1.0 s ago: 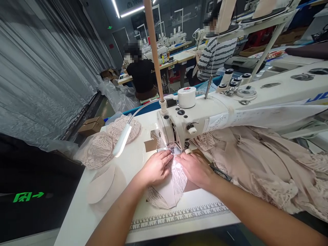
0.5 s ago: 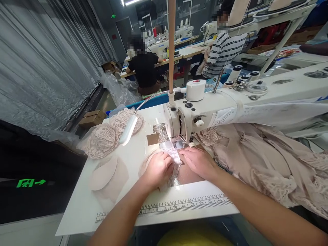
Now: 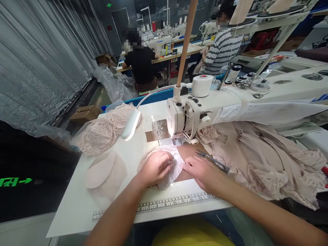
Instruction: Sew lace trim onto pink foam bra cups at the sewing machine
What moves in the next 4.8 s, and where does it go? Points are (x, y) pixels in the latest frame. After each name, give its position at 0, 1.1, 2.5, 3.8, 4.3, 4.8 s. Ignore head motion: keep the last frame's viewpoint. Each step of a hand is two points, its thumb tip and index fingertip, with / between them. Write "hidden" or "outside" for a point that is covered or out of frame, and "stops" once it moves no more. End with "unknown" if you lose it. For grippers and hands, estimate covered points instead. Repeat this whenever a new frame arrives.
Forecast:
pink foam bra cup with lace: (161, 165) (159, 164) (159, 162) (155, 148) (153, 143) (152, 143)
left hand: (171, 164)/(174, 164) (173, 169)/(181, 164) (168, 164)/(177, 154) (168, 154)/(176, 149) (167, 148)/(173, 143) (167, 147)/(173, 142)
right hand: (195, 170)/(184, 170) (198, 170)/(183, 166) (190, 164)/(183, 165) (185, 156)/(178, 155) (184, 152)/(174, 147) (184, 152)/(174, 148)

